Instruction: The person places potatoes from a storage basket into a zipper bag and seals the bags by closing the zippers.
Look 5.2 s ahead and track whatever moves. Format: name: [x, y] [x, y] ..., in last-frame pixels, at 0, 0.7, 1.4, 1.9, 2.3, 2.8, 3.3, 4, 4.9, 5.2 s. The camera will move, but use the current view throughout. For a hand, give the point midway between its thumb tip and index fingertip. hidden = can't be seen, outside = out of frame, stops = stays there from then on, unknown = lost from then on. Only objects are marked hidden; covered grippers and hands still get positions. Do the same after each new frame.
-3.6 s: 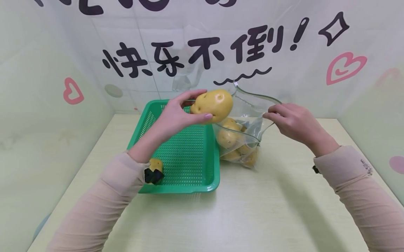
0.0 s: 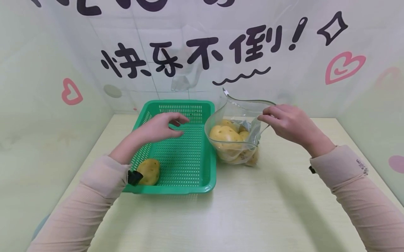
yellow potato: [148, 172] [148, 172] [148, 172] [148, 172] [148, 172] [149, 172] [151, 172] [153, 172] [153, 172] [155, 167]
left hand: [180, 128] [162, 143] [155, 151] [153, 158] [153, 162] [152, 164] [152, 167] [155, 168] [153, 167] [153, 161]

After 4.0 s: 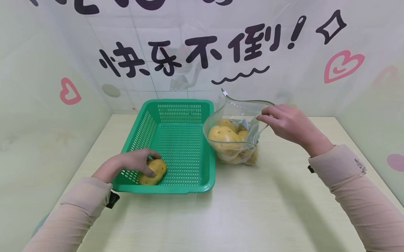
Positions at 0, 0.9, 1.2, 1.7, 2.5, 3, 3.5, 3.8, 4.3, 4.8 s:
yellow potato: [152, 172] [153, 171] [154, 166] [155, 155] [160, 137] [168, 130] [177, 121] [185, 115] [200, 108] [217, 107]
left hand: [154, 168] [152, 166] [153, 160] [152, 149] [155, 132] [162, 123] [170, 114] [176, 108] [191, 101] [209, 101]

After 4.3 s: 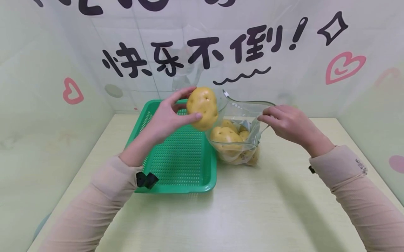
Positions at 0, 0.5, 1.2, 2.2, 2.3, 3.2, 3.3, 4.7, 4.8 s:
yellow potato: [226, 138] [226, 138] [226, 138] [226, 138] [226, 138] [226, 138] [226, 138] [231, 145] [231, 145]
yellow potato: [202, 109] [219, 107] [232, 111] [235, 127] stops
left hand: [193, 101] [211, 101] [227, 106] [221, 103] [220, 104] [213, 96] stops

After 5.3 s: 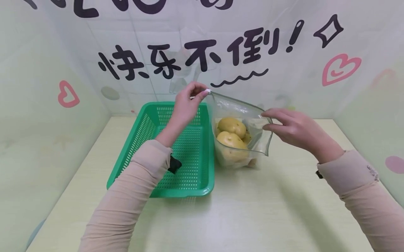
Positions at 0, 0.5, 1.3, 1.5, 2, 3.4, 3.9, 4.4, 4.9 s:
yellow potato: [232, 145] [234, 143] [247, 137] [252, 134] [252, 134] [255, 144] stops
yellow potato: [232, 127] [234, 126] [240, 122] [243, 120] [243, 120] [263, 123] stops
clear zipper bag: [239, 132] [241, 130] [246, 126] [249, 124] [249, 123] [253, 122] stops
left hand: [203, 91] [202, 88] [204, 86] [205, 85] [204, 84] stops
right hand: [262, 123] [266, 121] [278, 105] [282, 100] [276, 109] [310, 87] [305, 83] [301, 72] [276, 63]

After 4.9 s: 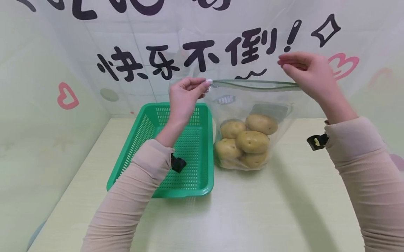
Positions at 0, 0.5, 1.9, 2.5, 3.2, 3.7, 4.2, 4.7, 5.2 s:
right hand: [274, 63] [238, 70] [209, 83] [208, 87] [215, 88] [220, 88] [224, 89] [230, 89] [237, 89]

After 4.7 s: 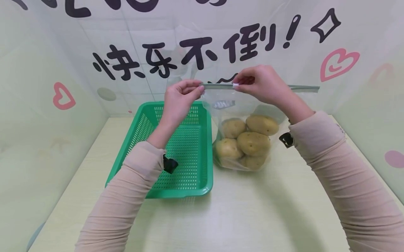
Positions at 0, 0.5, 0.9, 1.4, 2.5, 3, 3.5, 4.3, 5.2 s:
left hand: [198, 86] [196, 86] [196, 86] [195, 86] [192, 87] [191, 87] [190, 88] stops
right hand: [228, 87] [235, 87] [239, 88] [243, 87] [258, 87] [264, 86] [273, 84] [282, 82] [286, 82]

